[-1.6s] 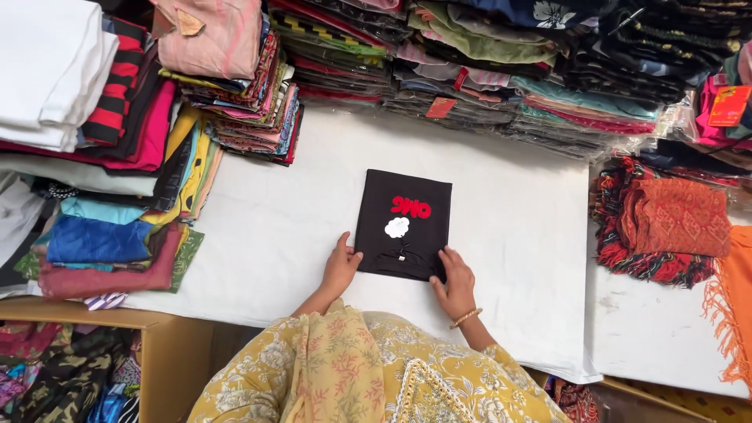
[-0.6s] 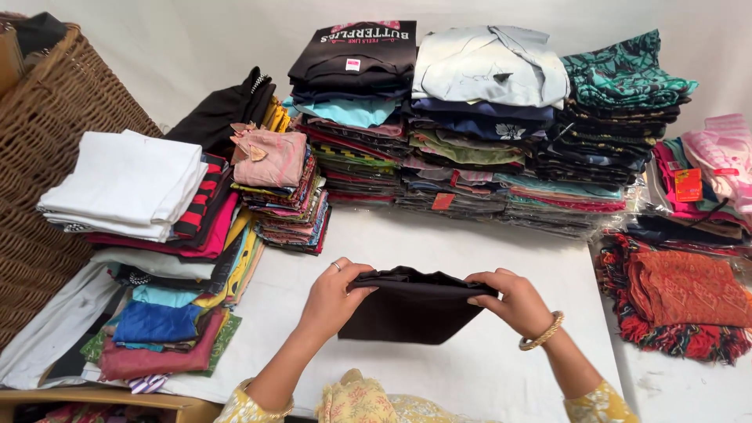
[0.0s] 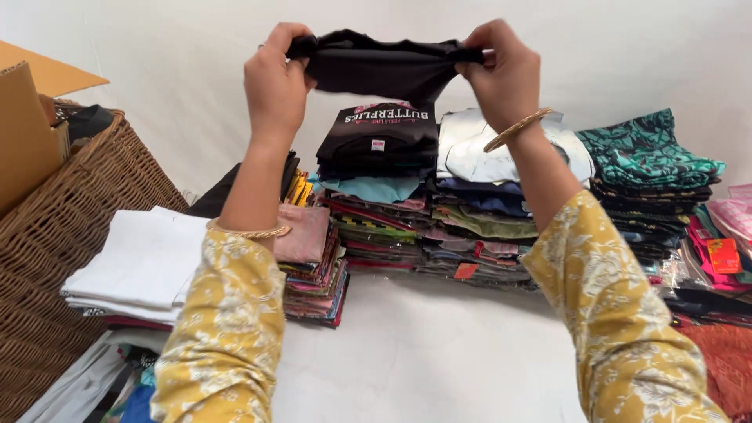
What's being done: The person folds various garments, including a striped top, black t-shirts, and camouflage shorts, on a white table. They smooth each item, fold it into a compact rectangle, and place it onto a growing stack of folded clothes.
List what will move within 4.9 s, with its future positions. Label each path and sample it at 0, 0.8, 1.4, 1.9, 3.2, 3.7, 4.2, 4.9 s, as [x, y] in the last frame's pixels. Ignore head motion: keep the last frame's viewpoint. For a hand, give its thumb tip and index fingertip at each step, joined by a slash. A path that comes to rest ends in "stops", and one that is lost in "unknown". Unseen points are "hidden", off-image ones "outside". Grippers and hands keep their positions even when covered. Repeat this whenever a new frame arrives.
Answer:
black OMG t-shirt: [382, 67] [367, 124] hidden hidden hidden hidden [439, 150] hidden
camouflage pants: outside outside outside outside [489, 384] [508, 383] [501, 378] [558, 414]
left hand: [306, 56]/[312, 37] [324, 169]/[326, 145] outside outside outside/[335, 412] [336, 388]/[341, 370] [416, 335]/[431, 331] outside/[534, 415]
right hand: [460, 60]/[466, 46] [421, 150]/[416, 146] [393, 218]/[385, 208] [466, 363]/[460, 348] outside outside/[519, 414] outside/[509, 418] outside

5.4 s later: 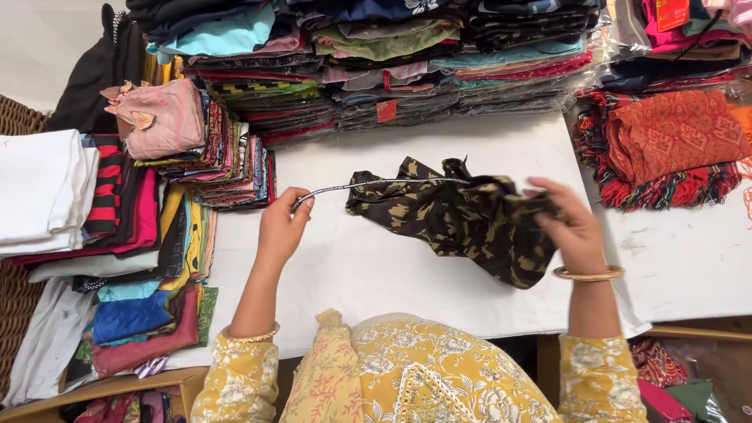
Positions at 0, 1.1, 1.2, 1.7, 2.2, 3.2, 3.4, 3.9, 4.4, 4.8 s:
camouflage pants: [470, 221] [418, 241] [417, 241] [420, 246] [419, 251] [430, 239] [426, 234] [415, 239] [308, 258] [294, 280]
left hand: [312, 200]/[310, 197] [363, 247]/[362, 218] [352, 243]/[354, 225] [372, 308]/[381, 307] [367, 238]/[355, 231] [369, 249]/[368, 239] [371, 270]/[376, 259] [327, 288]/[324, 277] [184, 354]/[182, 333] outside
right hand: [537, 218]/[531, 188] [399, 311]/[384, 303] [397, 307]/[384, 298] [390, 326]/[376, 320] [392, 329]/[375, 326] [391, 309]/[383, 298] [394, 273]/[394, 260] [383, 289]/[378, 273] [401, 245]/[393, 242] [378, 227]/[369, 224]

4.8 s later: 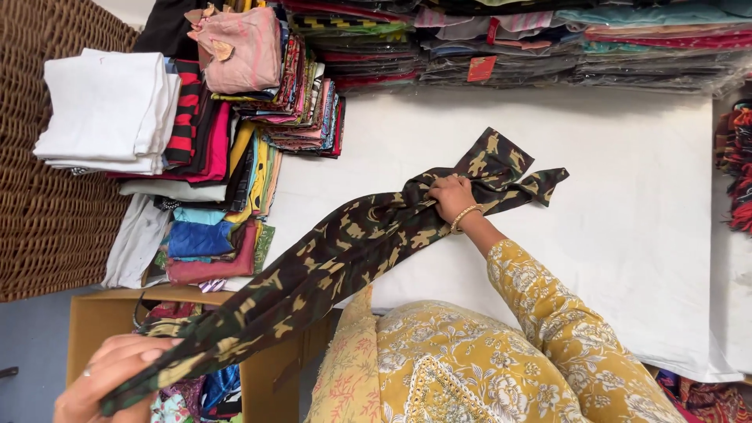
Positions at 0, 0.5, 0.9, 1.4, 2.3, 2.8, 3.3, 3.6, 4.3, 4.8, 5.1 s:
camouflage pants: [353, 247] [332, 245] [469, 151] [460, 197] [455, 218] [443, 211] [443, 211] [458, 216] [422, 206] [420, 211] [451, 211]
left hand: [152, 359]/[142, 348] [84, 285]/[75, 282] [262, 120]/[254, 103] [306, 216]/[307, 203] [316, 209]/[302, 193] [312, 195]/[308, 186] [374, 208]/[367, 184] [379, 204]/[372, 181] [415, 244]/[417, 225] [409, 251]/[407, 222] [417, 229]/[415, 207]
right hand: [440, 201]/[430, 196] [608, 221]/[626, 212] [738, 180]/[739, 165] [634, 261]/[631, 246] [540, 242]/[532, 224] [455, 170]/[469, 149] [492, 211]/[502, 187] [647, 248]/[688, 258] [503, 267]/[502, 247] [500, 233]/[519, 232] [714, 221]/[738, 214]

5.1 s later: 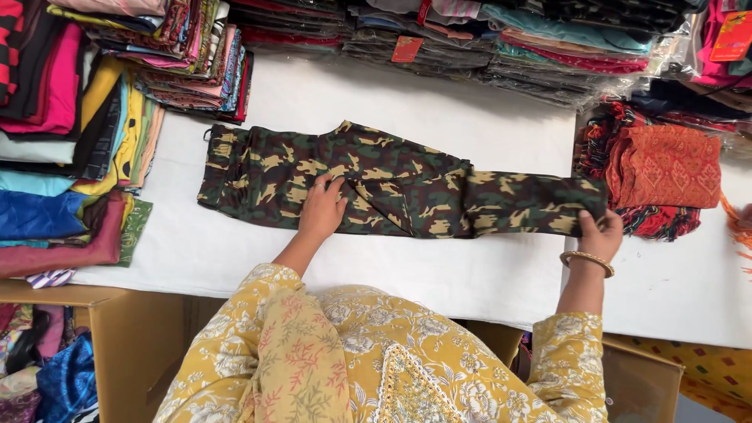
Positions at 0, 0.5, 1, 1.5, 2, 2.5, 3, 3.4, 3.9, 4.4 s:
camouflage pants: [376, 186] [372, 181] [356, 178] [390, 187] [360, 177] [332, 180] [332, 180] [332, 180] [334, 173] [362, 183]
left hand: [343, 202]/[341, 179] [431, 205]/[439, 204] [448, 217]/[464, 205] [348, 220]/[351, 192] [358, 202]/[359, 193] [345, 196]/[339, 158] [348, 203]/[343, 173] [351, 206]/[346, 175] [353, 211]/[352, 184] [304, 193]/[304, 180]
right hand: [584, 211]/[599, 207] [523, 216]/[527, 196] [457, 219]/[458, 207] [598, 222]/[603, 225] [492, 181]/[502, 175] [488, 212]/[478, 206] [389, 209]/[390, 188] [471, 199]/[488, 187] [470, 192]/[475, 191] [444, 170]/[456, 161]

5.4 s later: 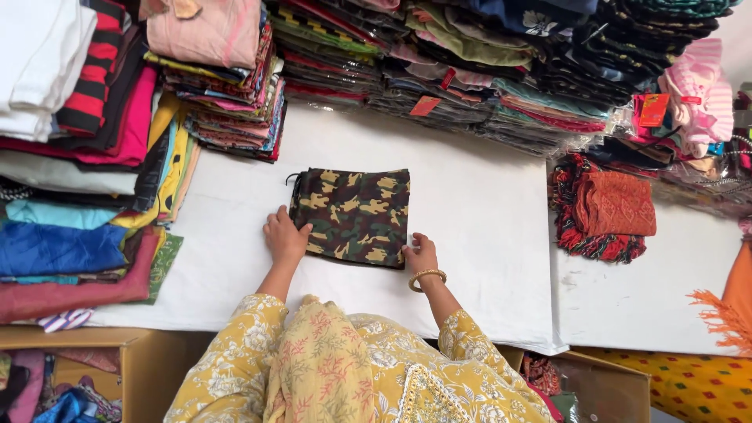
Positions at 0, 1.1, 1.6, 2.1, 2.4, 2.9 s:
camouflage pants: [351, 216] [600, 289] outside outside outside outside
left hand: [310, 227]/[286, 206] [358, 263]/[348, 208] unknown
right hand: [405, 247]/[415, 236] [623, 252]/[597, 249] outside outside outside outside

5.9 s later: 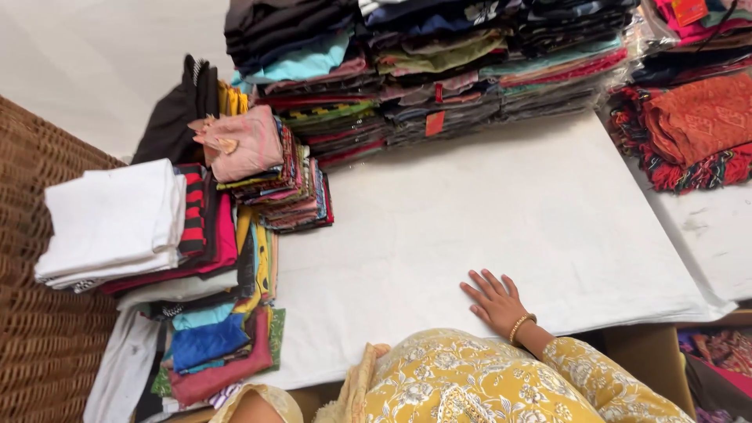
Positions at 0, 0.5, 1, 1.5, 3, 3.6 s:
bunch of zebra-print, blue and red cloths: hidden hidden outside outside [353, 264] [312, 274]
right hand: [470, 310]/[459, 286] [413, 291]/[404, 258] [408, 328]/[385, 286] [414, 321]/[390, 281] [385, 284]/[387, 260] [388, 292]/[375, 273]

